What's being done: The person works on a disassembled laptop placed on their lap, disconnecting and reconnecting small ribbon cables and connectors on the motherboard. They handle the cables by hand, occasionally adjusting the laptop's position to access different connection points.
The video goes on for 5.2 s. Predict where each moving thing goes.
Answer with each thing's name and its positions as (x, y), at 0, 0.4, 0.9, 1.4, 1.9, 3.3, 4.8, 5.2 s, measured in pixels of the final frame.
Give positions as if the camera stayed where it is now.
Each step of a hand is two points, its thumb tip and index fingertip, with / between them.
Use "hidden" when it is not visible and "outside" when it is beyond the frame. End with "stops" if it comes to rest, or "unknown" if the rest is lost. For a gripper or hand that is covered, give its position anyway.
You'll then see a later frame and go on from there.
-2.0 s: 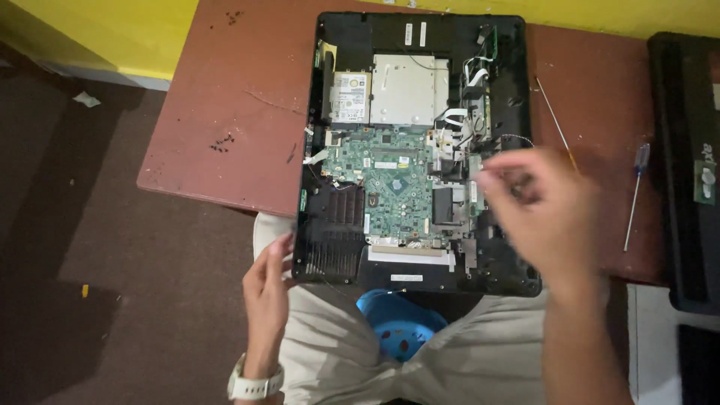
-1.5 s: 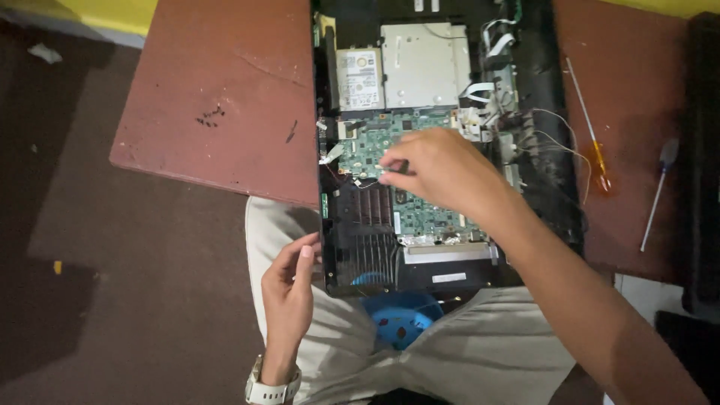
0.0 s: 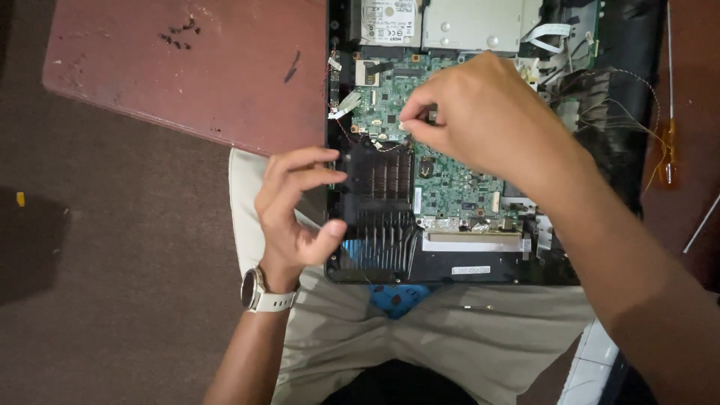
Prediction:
left hand: (340, 220)/(340, 177) (350, 219)/(346, 181) (354, 217)/(349, 184) (355, 215)/(351, 185) (355, 213)/(350, 184) (356, 208)/(351, 185) (325, 190)/(346, 197) (323, 189)/(348, 195)

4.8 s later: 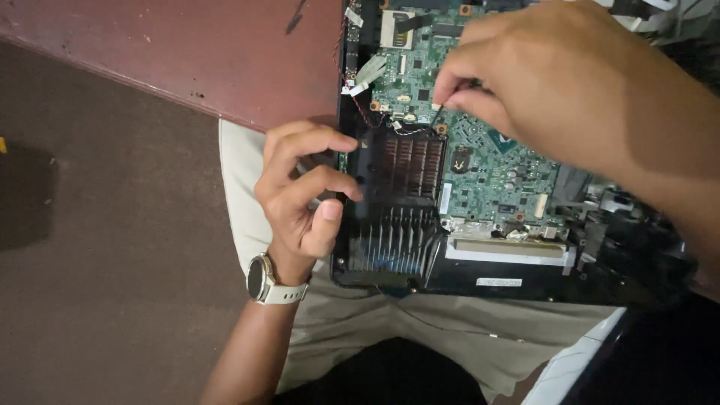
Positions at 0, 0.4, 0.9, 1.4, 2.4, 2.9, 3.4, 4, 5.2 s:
opened black laptop chassis with green motherboard: (540, 90) (552, 89) (560, 125) (557, 146) (548, 129) (547, 90) (520, 71) (519, 71) (510, 67)
thin black cable with white connector: (431, 121) (434, 117) (408, 134) (414, 138) (429, 133) (425, 113) (417, 108) (415, 111) (434, 119)
left hand: (330, 200)/(356, 195) (327, 200)/(359, 192) (330, 214)/(363, 204) (328, 222)/(362, 210) (348, 154)/(343, 142) (347, 152)/(350, 144) (347, 152)/(348, 150) (346, 153)/(351, 152) (350, 156)/(356, 153)
right hand: (452, 105)/(448, 101) (447, 114)/(444, 106) (418, 138)/(432, 144) (425, 143)/(420, 138) (427, 143)/(440, 139) (431, 116)/(428, 114) (427, 107)/(423, 106) (425, 105)/(428, 110) (432, 110)/(438, 118)

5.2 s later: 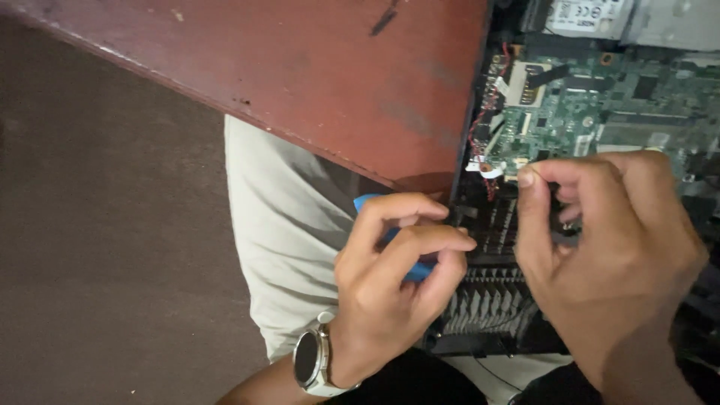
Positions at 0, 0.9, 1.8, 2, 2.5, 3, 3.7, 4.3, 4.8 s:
opened black laptop chassis with green motherboard: (675, 149) (677, 152) outside outside outside (700, 154) (681, 128) (708, 155) (696, 150)
thin black cable with white connector: (523, 169) (511, 159) (555, 185) (555, 185) (555, 185) (555, 185) (555, 185) (555, 185) (560, 177)
left hand: (449, 231)/(467, 236) (445, 233)/(458, 233) (469, 237)/(467, 228) (504, 229)/(536, 232) (434, 246)/(431, 220) (448, 262)/(433, 231) (447, 240)/(425, 241) (458, 213)/(439, 203) (469, 208)/(452, 200)
right hand: (532, 166)/(538, 175) (522, 155)/(525, 156) (628, 381)/(629, 350) outside (640, 373)/(652, 364) (660, 337)/(687, 338) (667, 329)/(675, 334) (574, 239)/(576, 221) (566, 191)/(570, 194)

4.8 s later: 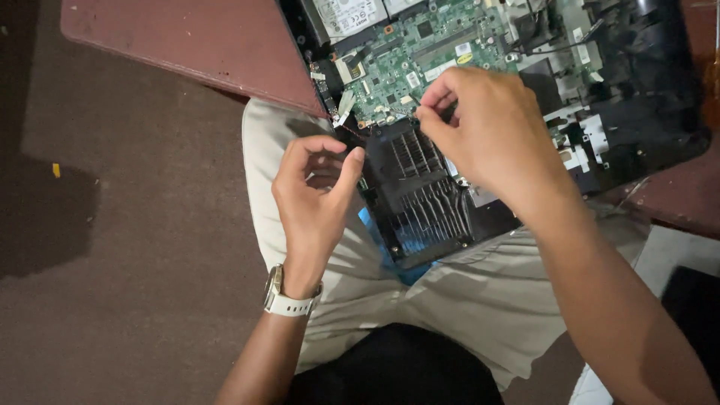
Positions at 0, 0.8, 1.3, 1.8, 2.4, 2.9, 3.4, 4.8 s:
left hand: (356, 151)/(342, 150) (355, 151)/(343, 149) (294, 161)/(306, 163) (310, 188)/(327, 198) (329, 191)/(327, 184) (305, 181)/(264, 147) (304, 177)/(265, 143) (300, 177)/(261, 146)
right hand: (421, 112)/(430, 113) (427, 114)/(426, 106) (571, 139)/(566, 126) (568, 274)/(548, 284) (549, 261)/(543, 266) (597, 227)/(588, 234) (424, 166)/(410, 136) (442, 149)/(442, 135)

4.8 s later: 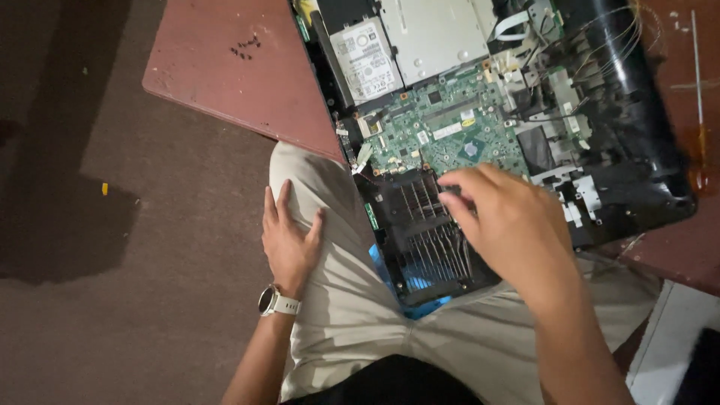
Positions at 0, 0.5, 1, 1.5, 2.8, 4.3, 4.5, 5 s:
small white ribbon cable: (359, 168) (359, 168) (359, 167) (373, 153) (378, 165) (372, 161) (384, 167) (370, 170)
left hand: (320, 211)/(288, 182) (322, 210)/(289, 182) (321, 210)/(290, 181) (320, 209)/(288, 181) (322, 204)/(287, 176) (322, 205)/(288, 177) (323, 206)/(289, 177) (331, 194)/(339, 183)
right hand: (445, 197)/(445, 185) (418, 215)/(414, 186) (372, 164)/(371, 160) (382, 153)/(386, 152) (378, 171)/(385, 165) (367, 178)/(369, 176) (392, 192)/(393, 188) (371, 189)/(365, 184)

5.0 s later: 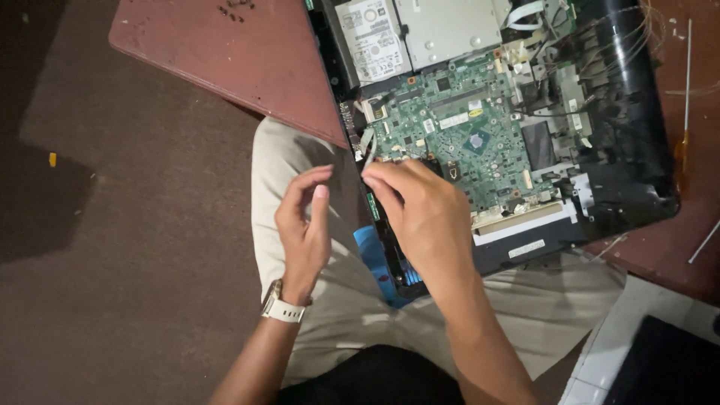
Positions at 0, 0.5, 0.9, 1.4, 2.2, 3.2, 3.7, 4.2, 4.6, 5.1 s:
small white ribbon cable: (369, 160) (375, 157) (369, 155) (363, 150) (357, 157) (384, 185) (389, 184) (398, 186) (409, 188) (380, 169)
left hand: (321, 184)/(330, 172) (358, 174)/(341, 158) (359, 178)/(344, 162) (361, 178)/(346, 167) (361, 180)/(348, 168) (365, 181)/(350, 172) (365, 182)/(352, 173) (385, 183)/(388, 175) (374, 176)/(382, 164) (360, 178)/(339, 178)
right hand: (369, 181)/(362, 175) (383, 175)/(375, 171) (378, 175)/(371, 176) (379, 167)/(375, 166) (367, 165)/(368, 171) (397, 194)/(396, 198) (403, 198)/(401, 199) (411, 180)/(409, 180) (422, 181)/(420, 175) (385, 176)/(397, 157)

